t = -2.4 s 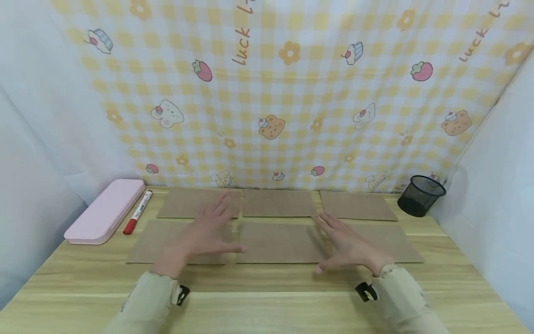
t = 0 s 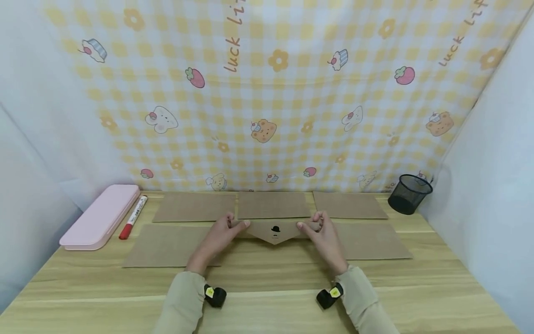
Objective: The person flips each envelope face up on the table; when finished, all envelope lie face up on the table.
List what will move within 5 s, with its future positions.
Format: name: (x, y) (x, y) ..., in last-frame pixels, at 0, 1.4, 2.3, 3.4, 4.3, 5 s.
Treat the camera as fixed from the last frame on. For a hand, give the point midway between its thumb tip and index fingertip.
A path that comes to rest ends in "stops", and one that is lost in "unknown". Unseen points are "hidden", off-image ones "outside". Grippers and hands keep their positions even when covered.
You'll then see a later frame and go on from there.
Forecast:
brown paper envelope: (275, 231) (274, 228) (274, 231) (275, 245) stops
left hand: (236, 226) (235, 228) (240, 229) (247, 236) stops
right hand: (303, 225) (293, 229) (300, 222) (294, 231) (291, 240) (293, 239)

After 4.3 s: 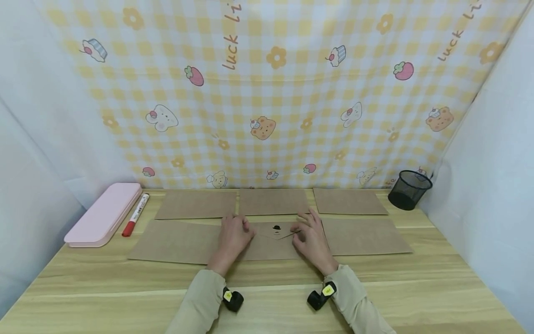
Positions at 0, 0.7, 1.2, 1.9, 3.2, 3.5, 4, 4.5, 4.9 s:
left hand: (248, 233) (251, 232) (237, 231) (171, 245) stops
right hand: (291, 236) (293, 235) (293, 231) (204, 262) (193, 261) stops

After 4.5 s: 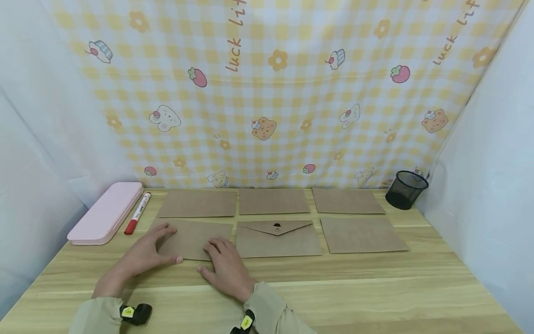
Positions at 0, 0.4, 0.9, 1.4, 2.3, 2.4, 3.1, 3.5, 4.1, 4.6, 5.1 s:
brown paper envelope: (185, 240) (185, 240) (186, 237) (186, 235) (185, 232) (185, 231) (181, 235) stops
right hand: (195, 259) (196, 259) (196, 258) (196, 258) (200, 252) (203, 247) (199, 254) (204, 255) stops

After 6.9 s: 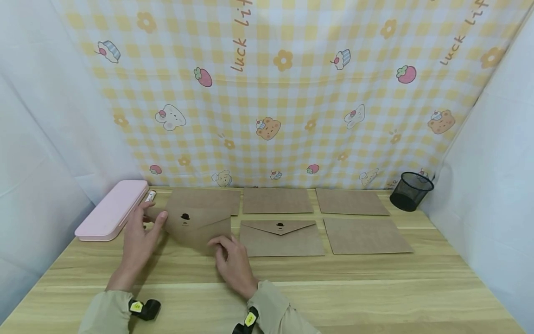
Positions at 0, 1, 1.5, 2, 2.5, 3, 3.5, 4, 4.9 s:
brown paper envelope: (189, 229) (188, 235) (190, 238) stops
left hand: (153, 209) (158, 226) (171, 239) (173, 244) (173, 243) (173, 243) (173, 243) (173, 239) (198, 198)
right hand: (209, 248) (206, 246) (209, 245) (210, 248) (208, 251) (215, 250) (215, 250) (214, 251) (227, 201)

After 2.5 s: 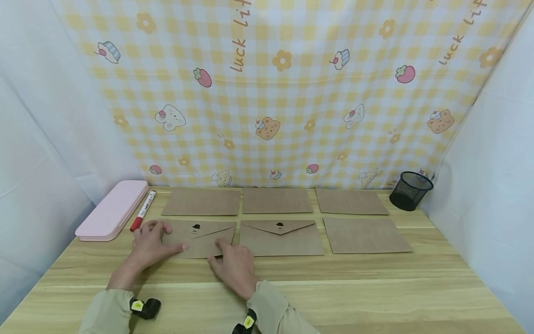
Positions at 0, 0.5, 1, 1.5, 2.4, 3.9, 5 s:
left hand: (173, 243) (173, 242) (173, 242) (173, 239) (198, 197) (192, 201) (162, 193)
right hand: (208, 251) (215, 249) (214, 250) (213, 250) (227, 200) (223, 211) (233, 192)

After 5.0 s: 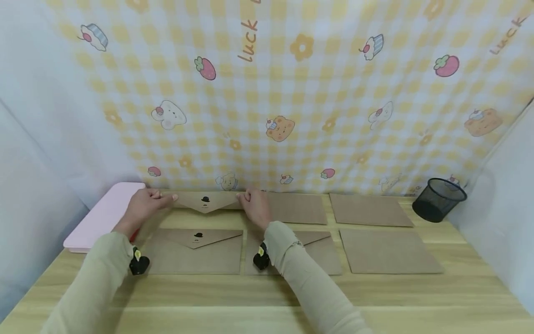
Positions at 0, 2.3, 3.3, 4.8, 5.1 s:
right hand: (239, 199) (265, 200) (306, 215) (311, 216) (314, 209)

